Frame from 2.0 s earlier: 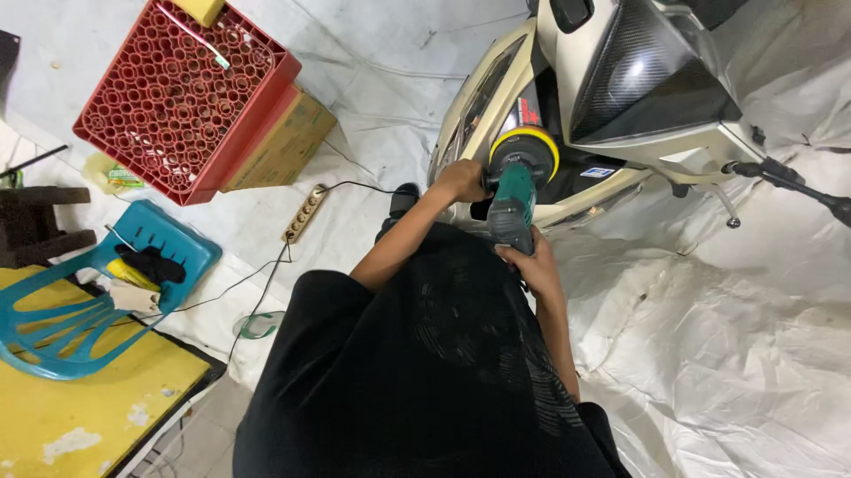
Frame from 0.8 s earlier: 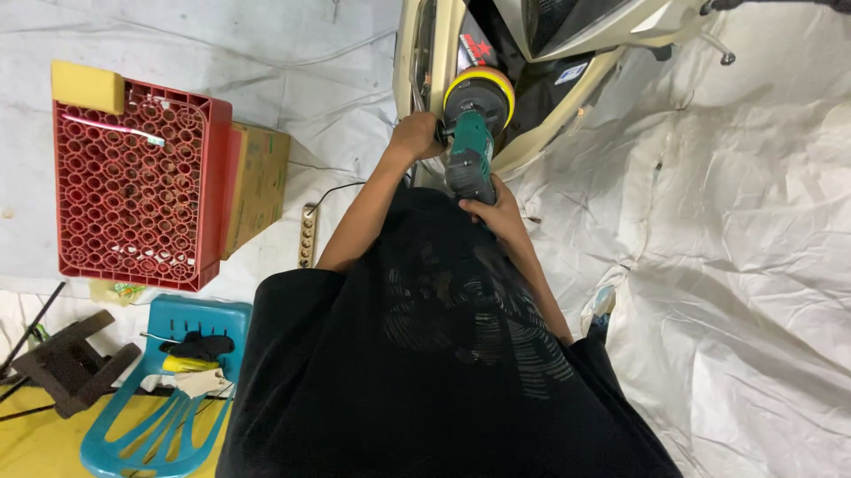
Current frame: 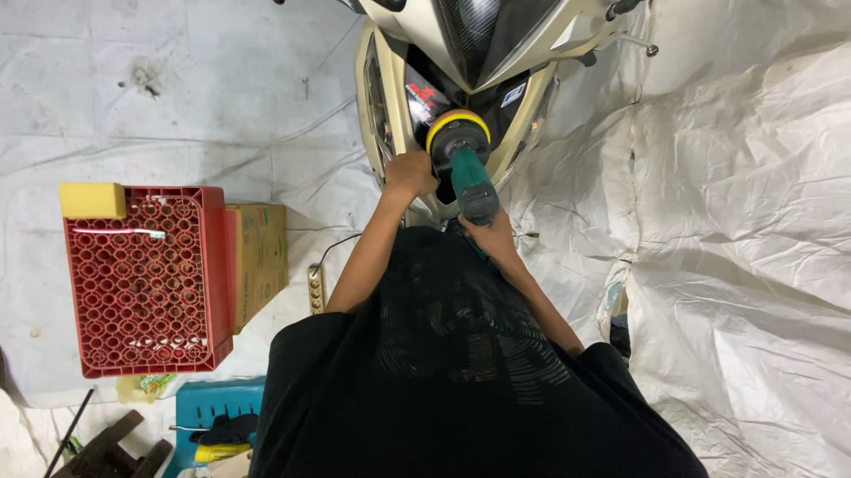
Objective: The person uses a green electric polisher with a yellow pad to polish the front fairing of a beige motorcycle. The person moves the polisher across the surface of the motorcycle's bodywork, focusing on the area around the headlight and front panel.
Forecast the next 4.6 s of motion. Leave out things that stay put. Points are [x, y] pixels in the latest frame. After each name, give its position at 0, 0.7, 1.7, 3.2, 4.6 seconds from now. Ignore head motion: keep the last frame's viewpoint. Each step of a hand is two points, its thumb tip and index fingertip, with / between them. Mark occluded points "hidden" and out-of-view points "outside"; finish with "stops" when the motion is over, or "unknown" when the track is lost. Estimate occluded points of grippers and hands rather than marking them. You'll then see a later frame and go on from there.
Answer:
green electric polisher with yellow pad: [465, 163] [465, 164] [466, 164] [460, 204] [446, 191]
left hand: [425, 180]/[418, 177] [426, 177]/[417, 174] [426, 179]/[425, 163] [426, 224]/[418, 222] [424, 216]/[419, 216]
right hand: [457, 217]/[469, 210] [456, 204]/[490, 158] [455, 202]/[475, 165] [459, 240]/[468, 228] [458, 230]/[474, 224]

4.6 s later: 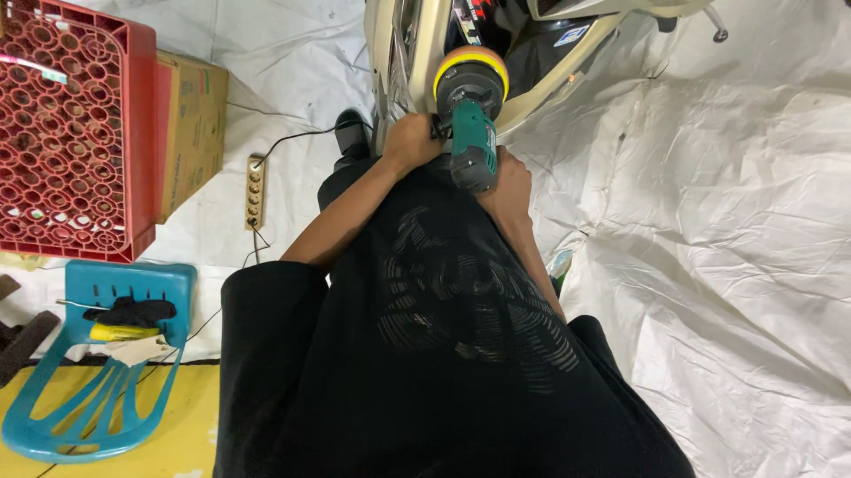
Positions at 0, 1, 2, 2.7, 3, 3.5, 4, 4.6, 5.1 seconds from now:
green electric polisher with yellow pad: [471, 117] [472, 105] [466, 78] [464, 75] [471, 81] [474, 89] [480, 91] [496, 99] [510, 106]
left hand: [435, 138]/[427, 136] [434, 129]/[427, 131] [432, 113]/[429, 103] [428, 108]/[425, 100] [435, 115]/[427, 103] [435, 118]/[427, 119] [443, 123]/[436, 119] [455, 127]/[450, 128] [471, 135]/[467, 133]
right hand: [474, 168]/[492, 165] [474, 163]/[494, 156] [470, 138]/[492, 124] [468, 134]/[493, 123] [477, 141]/[499, 129] [484, 150]/[503, 143] [489, 152]/[508, 144] [509, 153]/[529, 150] [527, 153]/[549, 153]

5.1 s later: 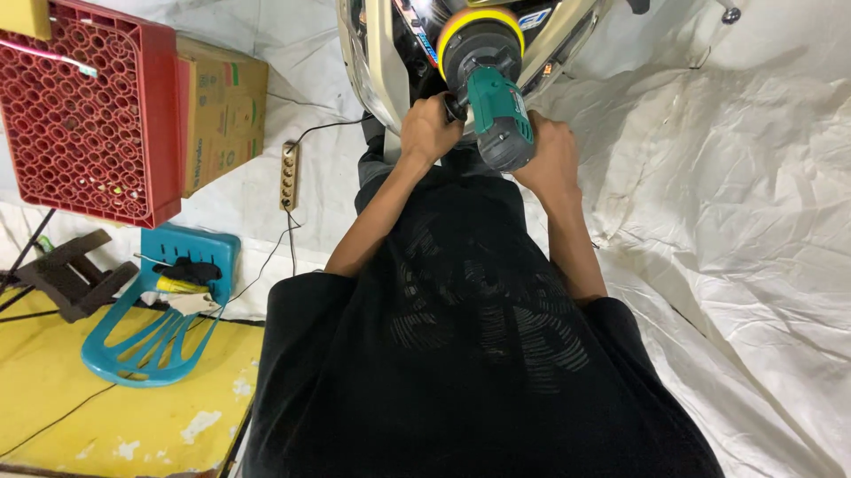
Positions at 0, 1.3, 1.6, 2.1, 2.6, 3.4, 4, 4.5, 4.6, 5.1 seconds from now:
green electric polisher with yellow pad: [489, 88] [532, 103] [532, 103] [532, 103] [512, 107] [488, 111] [476, 113] [473, 116] stops
left hand: [453, 118]/[450, 116] [496, 136]/[490, 119] [495, 140]/[489, 125] [494, 136]/[488, 126] [473, 136]/[469, 138] [454, 142]/[446, 143] [444, 141]/[439, 134] [441, 145]/[439, 140] stops
right hand: [501, 138]/[527, 139] [557, 152]/[578, 138] [557, 155]/[576, 140] [556, 153]/[573, 147] [531, 154]/[555, 158] [503, 156]/[526, 156] [494, 156]/[510, 155] [493, 157]/[505, 157] stops

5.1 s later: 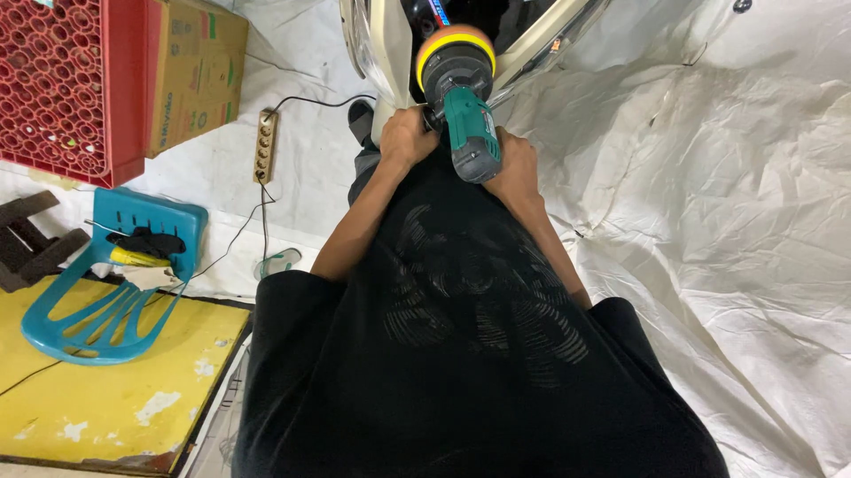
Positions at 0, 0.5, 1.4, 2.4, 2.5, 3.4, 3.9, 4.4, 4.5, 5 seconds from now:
green electric polisher with yellow pad: [463, 105] [462, 109] [450, 114] [451, 109] [452, 107] [461, 76] [463, 57] [459, 42] [460, 42] [475, 44]
left hand: [429, 131]/[426, 129] [425, 133]/[423, 132] [412, 134]/[410, 140] [417, 132]/[411, 134] [416, 131]/[412, 133] [426, 105]/[423, 102] [425, 95]/[420, 93] [425, 82]/[422, 74] [427, 80]/[421, 75] [438, 80]/[432, 76]
right hand: [480, 149]/[493, 151] [478, 152]/[491, 153] [461, 159]/[477, 158] [458, 158]/[476, 156] [459, 157]/[477, 155] [463, 134]/[487, 130] [465, 118]/[491, 112] [468, 107]/[489, 96] [469, 102]/[491, 94] [479, 109]/[500, 104]

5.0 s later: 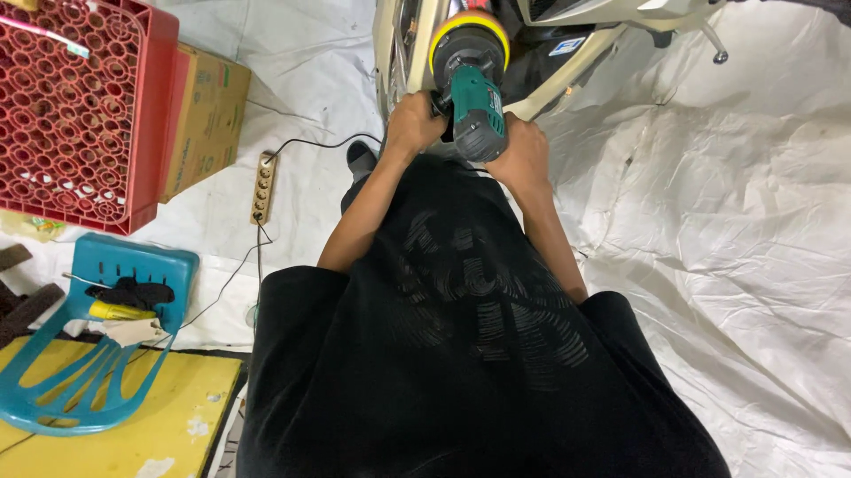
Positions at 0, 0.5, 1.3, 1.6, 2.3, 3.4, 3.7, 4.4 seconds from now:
green electric polisher with yellow pad: [472, 86] [464, 116] [490, 124] [486, 122] [463, 116] [471, 91] [470, 90] [459, 114]
left hand: [437, 120]/[430, 116] [435, 142]/[426, 142] [457, 147]/[448, 148] [453, 141]/[440, 141] [423, 109]/[415, 107] [433, 76]/[427, 64] [433, 76]/[424, 66] [433, 99]/[419, 96]
right hand: [484, 142]/[501, 136] [471, 168]/[491, 159] [509, 174]/[524, 168] [501, 169]/[512, 166] [458, 160]/[470, 169] [462, 137]/[475, 146] [466, 131]/[480, 140] [450, 166]/[471, 158]

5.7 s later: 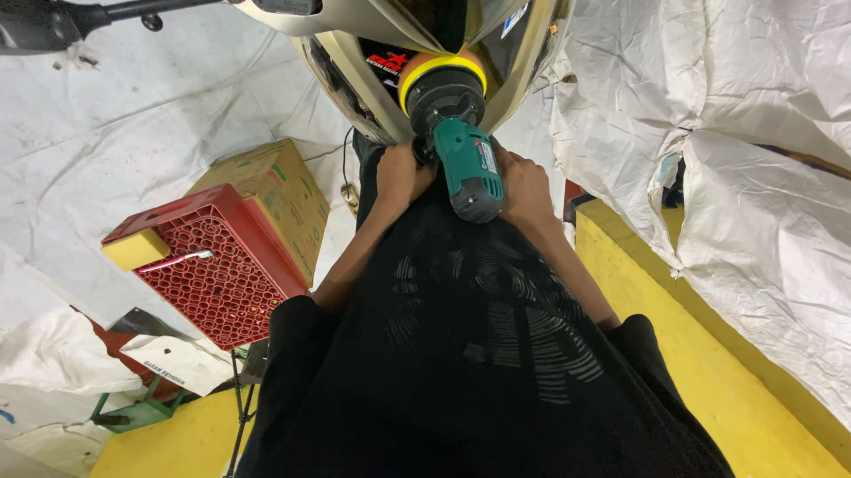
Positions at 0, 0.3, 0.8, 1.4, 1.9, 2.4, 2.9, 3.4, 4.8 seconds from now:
green electric polisher with yellow pad: [457, 137] [460, 135] [464, 134] [447, 132] [422, 129] [405, 124] [393, 121] [394, 122] [407, 130]
left hand: [426, 150]/[413, 165] [430, 152]/[417, 167] [431, 154]/[423, 171] [417, 155]/[410, 170] [401, 156]/[388, 168] [382, 152]/[374, 161] [373, 152]/[371, 153] [373, 148]/[369, 156] [393, 154]/[386, 167]
right hand: [481, 184]/[493, 150] [487, 182]/[497, 151] [491, 181]/[503, 161] [476, 176]/[488, 159] [452, 176]/[466, 160] [440, 173]/[453, 154] [437, 175]/[441, 149] [436, 181]/[443, 151] [462, 183]/[459, 154]

